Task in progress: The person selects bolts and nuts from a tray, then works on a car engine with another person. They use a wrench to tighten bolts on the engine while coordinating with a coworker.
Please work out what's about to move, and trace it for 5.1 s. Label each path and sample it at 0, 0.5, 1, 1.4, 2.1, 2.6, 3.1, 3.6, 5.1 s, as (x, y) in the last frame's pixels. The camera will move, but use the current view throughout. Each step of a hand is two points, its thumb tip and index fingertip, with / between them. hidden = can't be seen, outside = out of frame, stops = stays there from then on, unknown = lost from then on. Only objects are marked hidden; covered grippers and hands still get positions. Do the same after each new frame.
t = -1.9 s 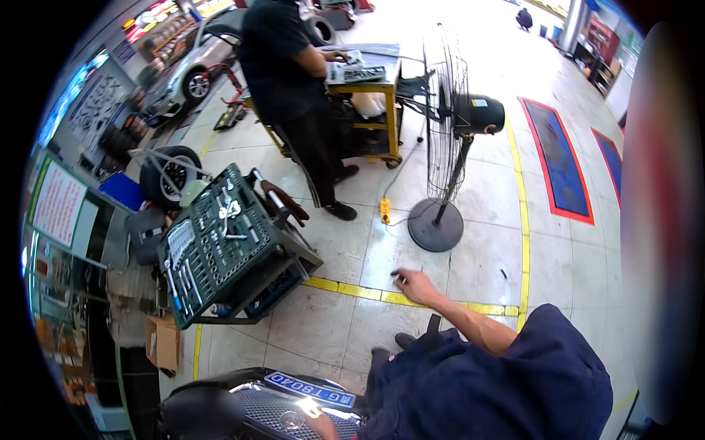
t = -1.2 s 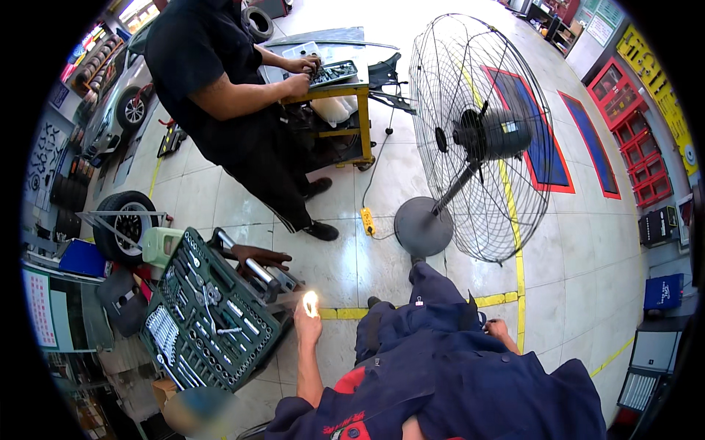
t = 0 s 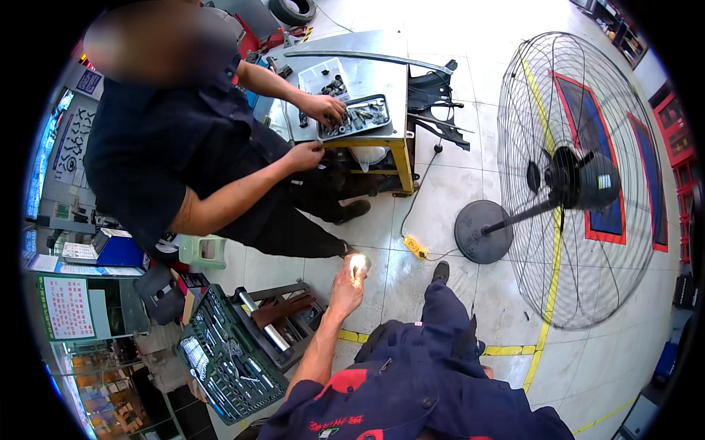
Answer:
small green flashlight: (358, 267) (366, 123) (375, 75) (379, 70) (381, 81) (367, 77) stops
metal tray of bolts and nuts: (355, 117) (355, 117) (355, 117) (355, 117) (355, 117) (355, 117) (343, 114) (345, 111) (330, 105)
left hand: (362, 268)/(358, 261) (376, 121)/(367, 113) (380, 80)/(378, 75) (378, 73)/(383, 72) (317, 143)/(320, 146) (331, 135)/(323, 141) (330, 139)/(325, 141) (314, 143)/(314, 142) (304, 147)/(318, 141)
right hand: (468, 339)/(467, 340) (462, 300)/(460, 302) (459, 291)/(459, 292) (459, 213)/(461, 215) (380, 80)/(384, 84) (369, 79)/(368, 72) (349, 98)/(346, 93) (341, 124)/(337, 123) (329, 125)/(330, 126)

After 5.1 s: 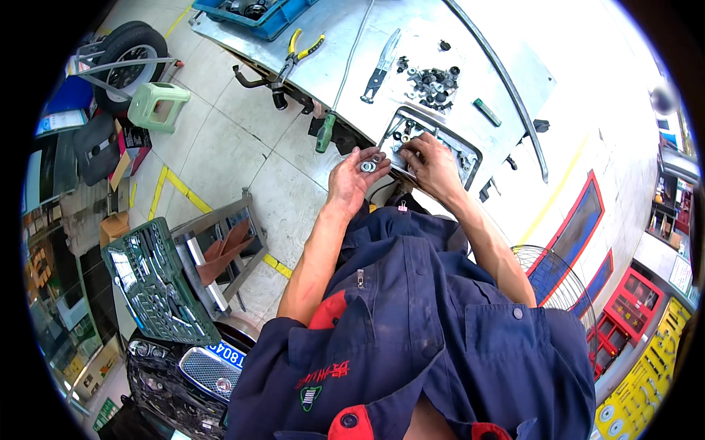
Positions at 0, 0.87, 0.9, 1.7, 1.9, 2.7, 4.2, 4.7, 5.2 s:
left hand: (355, 148)/(375, 151) (348, 151)/(367, 152) (349, 151)/(367, 151) (360, 158)/(375, 145) (360, 161)/(373, 146) (357, 167)/(373, 162) (388, 161)/(393, 153) (387, 160)/(392, 152) (381, 152)/(379, 144)
right hand: (404, 156)/(403, 151) (396, 152)/(396, 141) (397, 152)/(396, 141) (413, 150)/(409, 142) (414, 150)/(410, 141) (399, 184)/(396, 174) (424, 169)/(424, 156) (413, 161)/(411, 151) (413, 155)/(409, 147)

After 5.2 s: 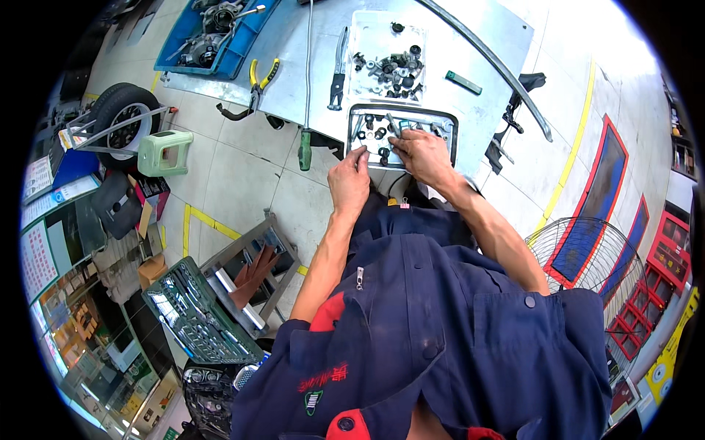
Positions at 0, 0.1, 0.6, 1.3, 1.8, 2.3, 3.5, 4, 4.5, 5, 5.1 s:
metal tray of bolts and nuts: (402, 136) (402, 136) (402, 136) (403, 133) (400, 132) (401, 135) (400, 135) (417, 135) stops
small dark bolt: hidden hidden (397, 138) (455, 155) (403, 145) hidden hidden hidden hidden hidden hidden
left hand: (365, 151)/(363, 144) (366, 152)/(365, 145) (344, 147)/(343, 148) (386, 154)/(373, 155) (358, 149)/(348, 150) (333, 162)/(337, 155) (346, 159)/(339, 146) (375, 160)/(371, 150) (348, 167)/(344, 160) (320, 210)/(323, 211) (313, 236)/(317, 237)
right hand: (399, 146)/(393, 139) (399, 145)/(392, 138) (402, 142)/(403, 136) (456, 154)/(450, 146) (404, 150)/(402, 143) (400, 154)/(394, 143) (464, 141)/(464, 131) (465, 142)/(473, 132) (478, 139)/(480, 131) (475, 135)/(479, 125) (473, 135)/(477, 125)

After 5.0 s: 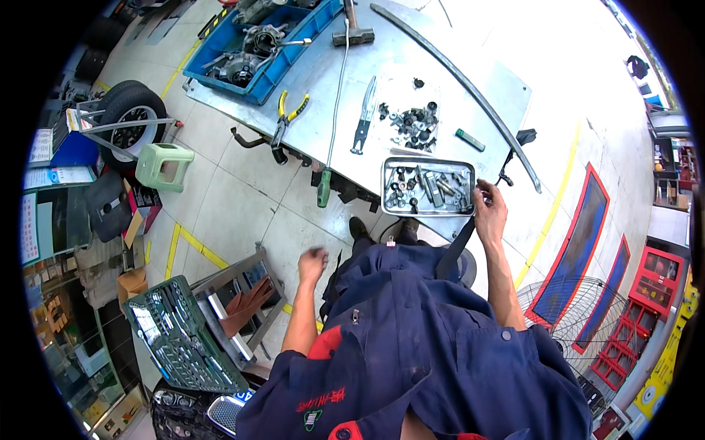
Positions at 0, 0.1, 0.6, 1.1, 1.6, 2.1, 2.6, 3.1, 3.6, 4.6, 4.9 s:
small dark bolt: hidden hidden hidden hidden hidden (269, 401) (260, 437) outside outside hidden hidden
left hand: (322, 251)/(324, 252) (310, 276)/(313, 277) (301, 296)/(303, 294) (334, 358)/(334, 355) (330, 363)/(331, 359) (356, 397)/(358, 392) (337, 418)/(339, 413) (343, 432)/(344, 426) outside outside outside
right hand: (477, 190)/(480, 181) (475, 189)/(479, 181) (463, 157)/(464, 148) (463, 157)/(462, 150) (302, 298)/(293, 296) (269, 405)/(265, 404) (259, 417)/(258, 417) outside outside outside outside

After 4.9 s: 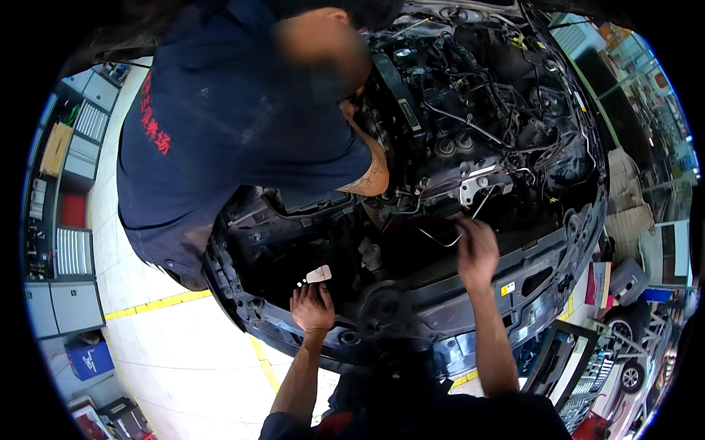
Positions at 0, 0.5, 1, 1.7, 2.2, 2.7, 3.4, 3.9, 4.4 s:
right hand: (466, 226)/(469, 215) (382, 120)/(379, 117) (379, 129)/(376, 127) (378, 126)/(380, 127) (381, 127)/(378, 126) (382, 130)/(380, 128) (393, 158)/(387, 146) (458, 264)/(457, 257) (458, 263)/(458, 258)

